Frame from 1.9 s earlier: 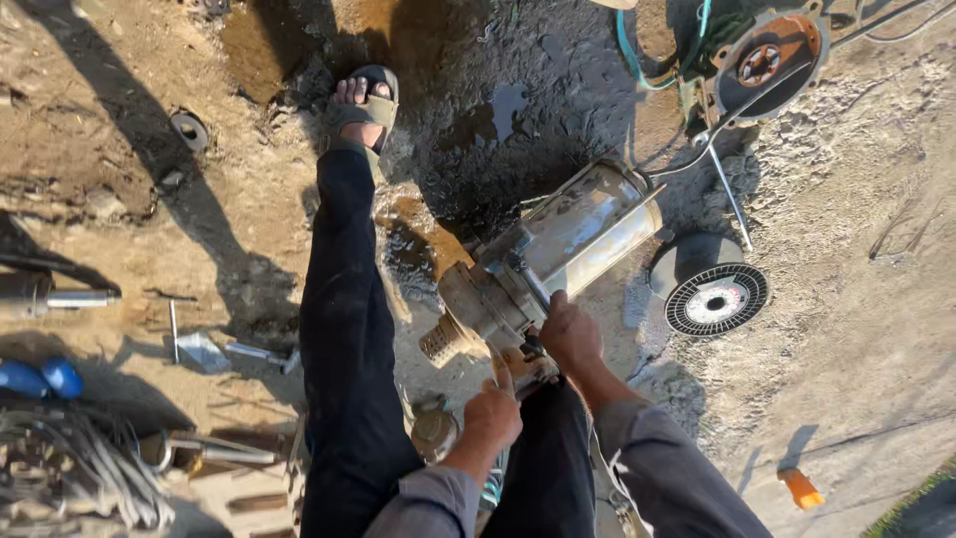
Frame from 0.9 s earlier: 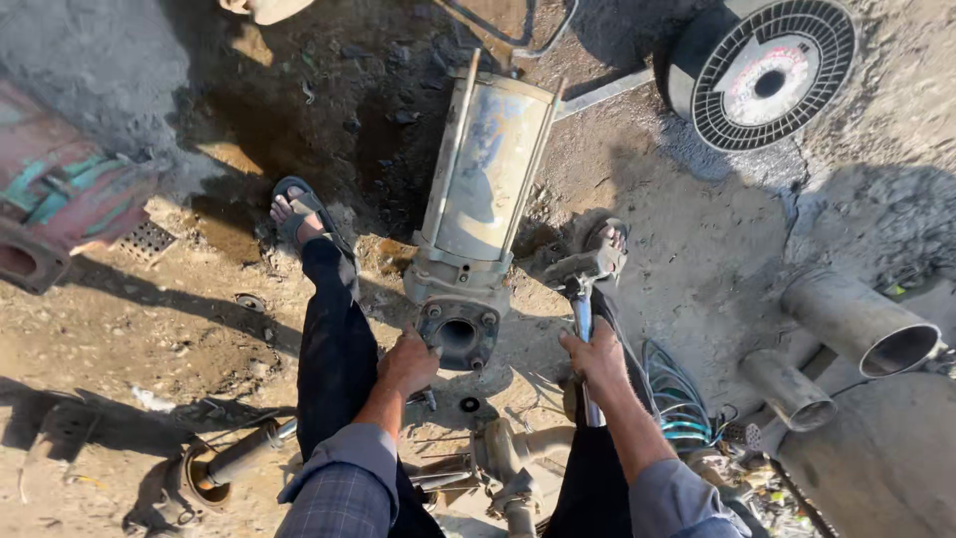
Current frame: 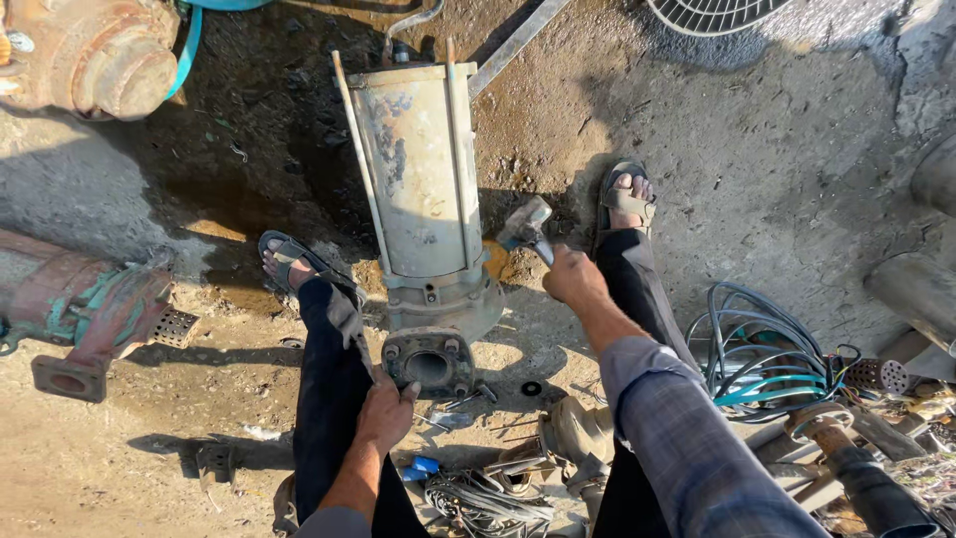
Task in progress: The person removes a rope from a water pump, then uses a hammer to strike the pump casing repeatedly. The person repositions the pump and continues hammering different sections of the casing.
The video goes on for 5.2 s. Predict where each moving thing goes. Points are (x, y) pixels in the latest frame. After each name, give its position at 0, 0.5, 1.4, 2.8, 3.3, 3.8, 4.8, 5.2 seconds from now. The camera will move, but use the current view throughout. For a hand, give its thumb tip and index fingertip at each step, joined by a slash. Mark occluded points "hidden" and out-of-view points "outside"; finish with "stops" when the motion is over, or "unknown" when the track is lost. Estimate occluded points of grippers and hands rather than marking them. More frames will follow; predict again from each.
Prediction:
steel-handled sledge hammer: (541, 244) (530, 245) (715, 96) (612, 231) (546, 237) (468, 244) (451, 115) (470, 347)
beige cylindrical water pump: (423, 224) (417, 226) (410, 217) (432, 222) (345, 159) (423, 206) (504, 202) (503, 187)
left hand: (413, 386)/(378, 373) (408, 389)/(371, 369) (398, 387)/(366, 367) (414, 378)/(380, 363) (325, 358)/(306, 334) (454, 333)/(427, 307) (569, 360)/(564, 320) (574, 345)/(566, 321)
right hand: (560, 255)/(560, 247) (560, 247)/(571, 253) (664, 138)/(678, 130) (609, 270)/(627, 258) (221, 264)/(255, 230) (482, 290)/(503, 269) (464, 180)/(494, 165) (500, 333)/(492, 319)

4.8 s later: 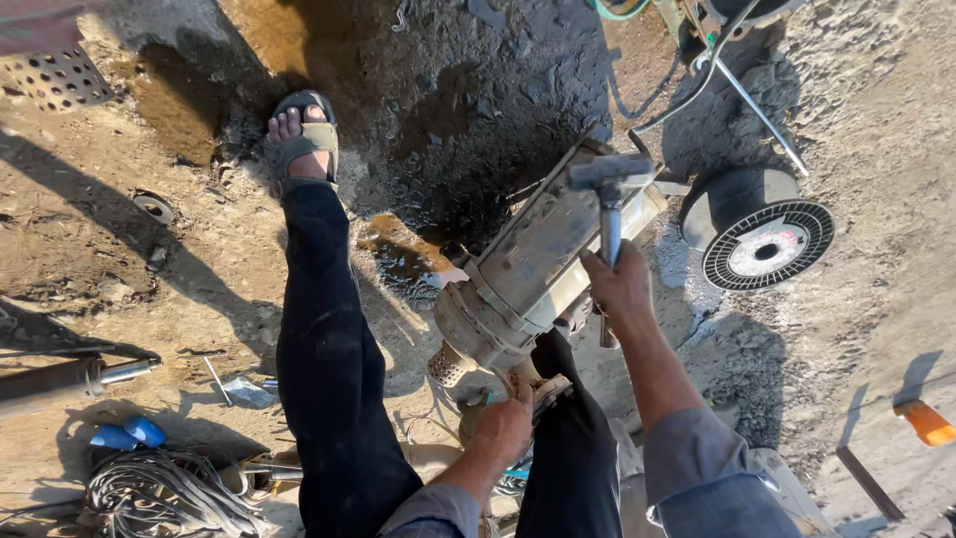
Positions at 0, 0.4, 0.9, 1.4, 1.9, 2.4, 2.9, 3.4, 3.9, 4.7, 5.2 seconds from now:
steel-handled sledge hammer: (609, 212) (452, 365) (556, 252) (601, 192) (682, 131) (689, 107) (679, 113) (632, 124) (618, 168) (566, 217) (639, 292)
beige cylindrical water pump: (538, 269) (539, 256) (535, 263) (535, 264) (531, 264) (532, 262) (533, 263) (527, 262) (532, 263) (532, 259) (516, 247)
left hand: (516, 416)/(520, 382) (516, 404)/(515, 382) (507, 418)/(514, 378) (510, 412)/(513, 381) (507, 415)/(511, 383) (505, 420)/(511, 378) (503, 419)/(511, 390) (506, 413)/(509, 385) (514, 399)/(513, 373) (511, 407)/(515, 382) (452, 387)/(443, 369)
right hand: (583, 258)/(598, 262) (496, 371)/(491, 355) (555, 281)/(569, 271) (578, 250)/(601, 239) (624, 204)/(658, 200) (637, 187)/(665, 182) (631, 198)/(656, 189) (612, 202)/(630, 190) (610, 226)/(635, 212) (570, 260)/(579, 265) (596, 337)/(606, 335)

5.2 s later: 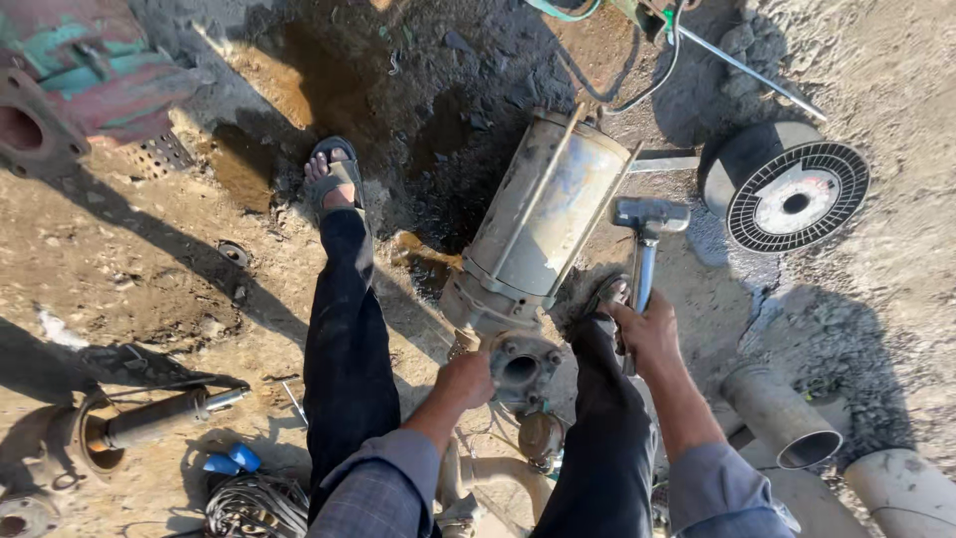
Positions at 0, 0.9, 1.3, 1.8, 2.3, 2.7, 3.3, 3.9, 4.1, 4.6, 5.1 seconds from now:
steel-handled sledge hammer: (645, 257) (600, 334) (577, 403) (640, 303) (630, 284) (535, 318) (581, 285) (647, 266) (730, 298) (724, 294) (743, 327)
beige cylindrical water pump: (530, 242) (515, 245) (500, 235) (490, 231) (477, 225) stops
left hand: (488, 381)/(479, 366) (504, 363)/(501, 341) (474, 358)/(473, 334) (444, 360)/(446, 327) (408, 345)/(411, 318) (404, 339)/(407, 320) (402, 335)/(403, 319) (403, 333)/(408, 314) (396, 338)/(397, 321) stops
right hand: (609, 307)/(622, 305) (575, 363)/(578, 370) (549, 416)/(560, 432) (618, 320)/(625, 336) (610, 301)/(621, 308) (552, 334)/(553, 332) (584, 324)/(583, 312) (629, 310)/(639, 303) (685, 302)/(700, 300) (672, 301)/(689, 297) (680, 331)/(688, 334)

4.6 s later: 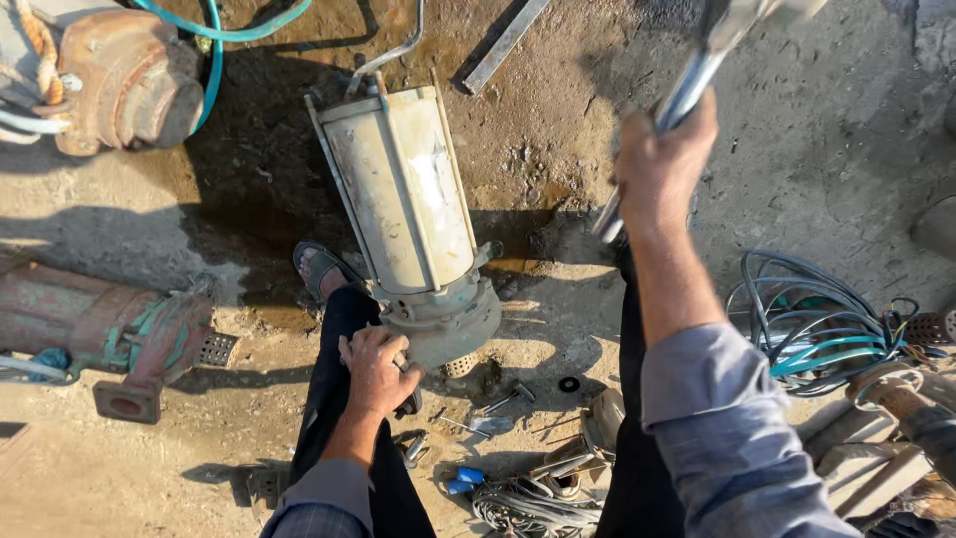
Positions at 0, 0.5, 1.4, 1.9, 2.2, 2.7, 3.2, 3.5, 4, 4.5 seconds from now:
steel-handled sledge hammer: (695, 78) (731, 109) (565, 247) (534, 258) (823, 160) (860, 149) (561, 315) (588, 324) (600, 257) (691, 259)
beige cylindrical water pump: (406, 232) (408, 227) (412, 229) (414, 227) (415, 226) (425, 226) (427, 228) (452, 226) stops
left hand: (416, 370)/(406, 348) (418, 368)/(407, 355) (414, 364)/(403, 351) (417, 368)/(406, 346) (422, 365)/(411, 351) (427, 365)/(417, 348) (429, 362)/(415, 330) (511, 350)/(491, 315) (498, 374)/(490, 306) (492, 376)/(484, 316)
right hand: (631, 147)/(655, 120) (646, 183)/(663, 176) (590, 283)/(601, 263) (559, 301)/(565, 281) (689, 214)/(711, 215) (732, 210)/(759, 216) (574, 368)/(589, 349) (575, 357)/(591, 353) (598, 318)/(617, 305) (674, 306)/(687, 308)

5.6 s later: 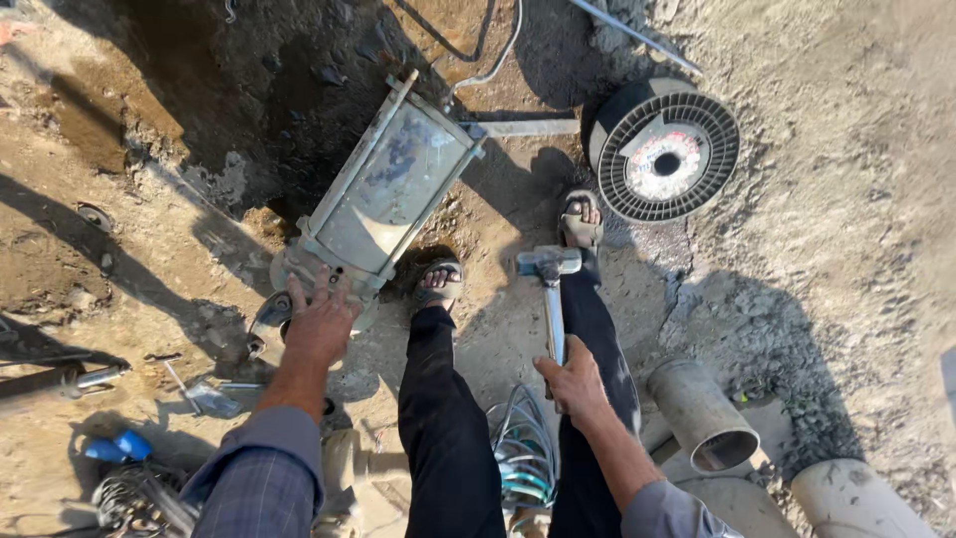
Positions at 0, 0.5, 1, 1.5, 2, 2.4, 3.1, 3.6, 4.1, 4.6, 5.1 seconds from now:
steel-handled sledge hammer: (553, 299) (580, 216) (612, 185) (505, 257) (490, 234) (498, 190) (522, 225) (494, 231) (538, 157) (546, 115) (332, 32)
beige cylindrical water pump: (373, 212) (367, 217) (353, 228) (348, 253) (350, 257) (349, 253) (347, 255) (351, 252) (350, 255) (351, 239) (324, 263)
left hand: (328, 329)/(358, 310) (321, 339)/(358, 315) (322, 322)/(357, 288) (354, 326)/(354, 287) (368, 296)/(352, 286) (366, 293)/(355, 288) (365, 297)/(352, 291) (369, 295)/(354, 284) (372, 288)/(354, 284) (259, 256)/(243, 263) (251, 275)/(254, 289)
right hand: (535, 359)/(549, 353) (596, 272)/(616, 249) (559, 219)/(561, 200) (502, 268)/(497, 239) (494, 243)/(512, 234) (500, 201)/(524, 193) (521, 238)/(537, 220) (493, 245)/(510, 227) (549, 174)/(551, 154) (561, 154)/(569, 136) (358, 45)/(340, 18)

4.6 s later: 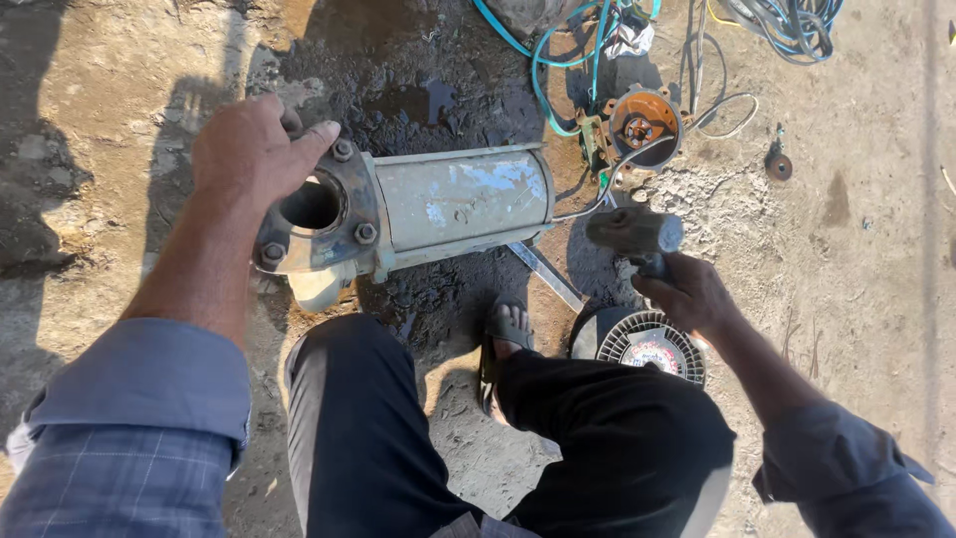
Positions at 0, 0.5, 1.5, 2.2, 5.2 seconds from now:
steel-handled sledge hammer: (645, 247) (525, 102) (409, 68) (428, 64) (538, 268)
beige cylindrical water pump: (411, 209) (398, 188) (362, 162) (372, 172) hidden
left hand: (330, 132)/(288, 127) (314, 128)/(282, 146) (289, 125)/(275, 117) (300, 136)/(282, 113) unknown
right hand: (639, 281)/(644, 276) (534, 122)/(539, 101) (438, 64)/(416, 47) (467, 80)/(457, 61) (540, 261)/(542, 255)

